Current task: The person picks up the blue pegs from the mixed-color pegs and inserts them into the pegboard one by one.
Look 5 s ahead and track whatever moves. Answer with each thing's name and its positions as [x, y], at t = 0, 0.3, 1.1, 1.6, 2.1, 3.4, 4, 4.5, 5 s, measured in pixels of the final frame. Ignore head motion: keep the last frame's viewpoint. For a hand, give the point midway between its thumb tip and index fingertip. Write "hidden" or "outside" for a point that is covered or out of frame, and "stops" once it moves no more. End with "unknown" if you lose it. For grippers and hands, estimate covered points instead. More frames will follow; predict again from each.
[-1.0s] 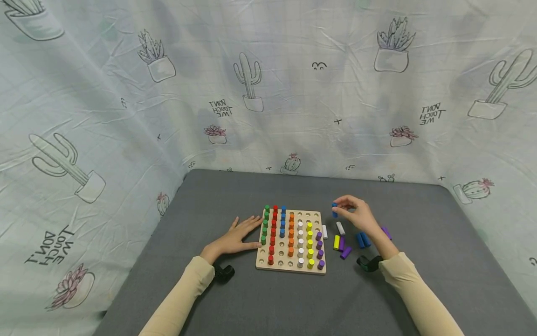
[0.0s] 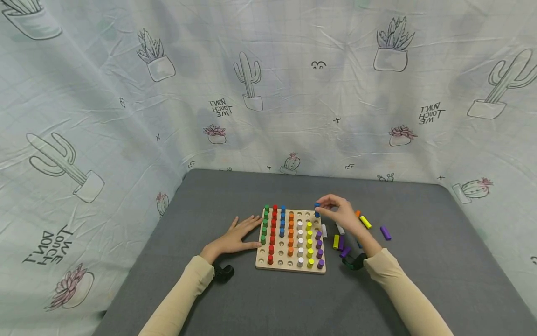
blue peg: [317, 210] [312, 213] [302, 221] [297, 225] [291, 227] [281, 239] stops
right hand: [316, 208] [311, 211] [301, 219] [296, 223] [290, 226] [278, 239] [279, 241] stops

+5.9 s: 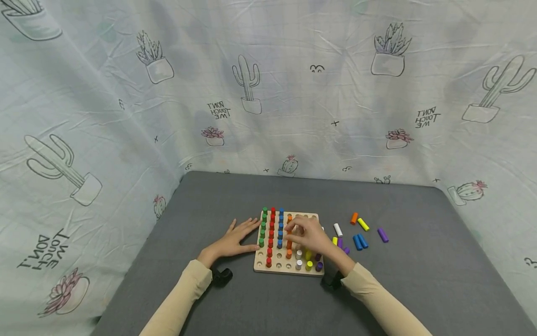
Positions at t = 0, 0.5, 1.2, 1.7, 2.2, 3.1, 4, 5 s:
right hand: [283, 236] [295, 230] [308, 227] [319, 228] [329, 231] [345, 233] [357, 240] [359, 241]

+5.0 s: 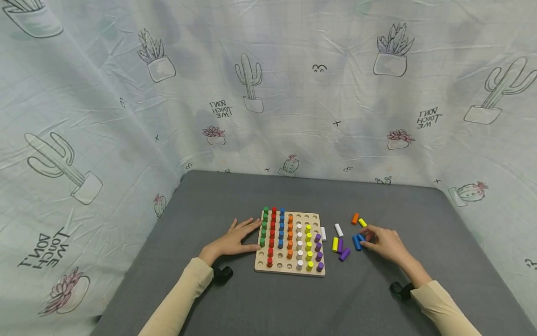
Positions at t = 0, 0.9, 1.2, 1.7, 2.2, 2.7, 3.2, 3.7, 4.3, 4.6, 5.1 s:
blue peg: [362, 240] [361, 232] [360, 230] [354, 228] [346, 224] [337, 222] [331, 222] [325, 221] [318, 220] [314, 220] [308, 222]
right hand: [360, 241] [359, 234] [358, 233] [353, 231] [343, 227] [334, 225] [328, 224] [321, 224] [314, 223] [311, 223] [305, 225]

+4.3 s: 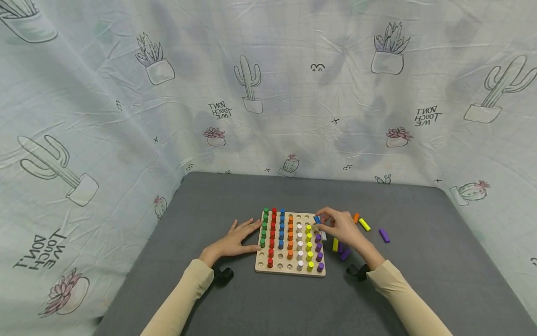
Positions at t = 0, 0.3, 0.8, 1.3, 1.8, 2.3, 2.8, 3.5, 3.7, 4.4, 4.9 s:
blue peg: [317, 220] [314, 220] [307, 222] [300, 224] [296, 227] [292, 229] [289, 232] [285, 237] [283, 239] [281, 246] [280, 250]
right hand: [314, 223] [311, 224] [305, 225] [298, 228] [293, 230] [289, 232] [285, 236] [282, 241] [280, 243] [278, 249] [277, 254]

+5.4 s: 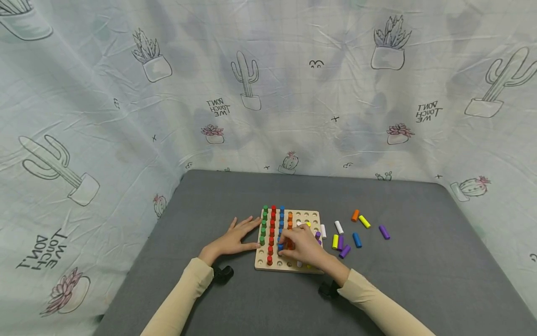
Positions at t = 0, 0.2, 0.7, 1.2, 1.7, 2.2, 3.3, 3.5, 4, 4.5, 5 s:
right hand: [277, 252] [278, 253] [278, 254] [278, 253] [282, 248] [286, 241] [304, 233] [307, 232] [312, 229] [319, 229] [328, 230]

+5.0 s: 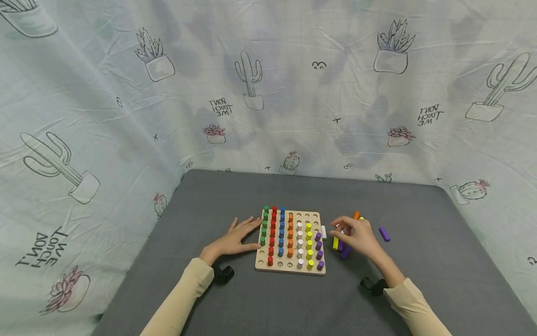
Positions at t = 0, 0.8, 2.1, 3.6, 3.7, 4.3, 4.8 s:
blue peg: hidden hidden [357, 240] [354, 231] [354, 230] [349, 228] [343, 224]
right hand: [331, 232] [346, 234] [354, 240] [352, 234] [352, 233] [347, 231] [341, 227]

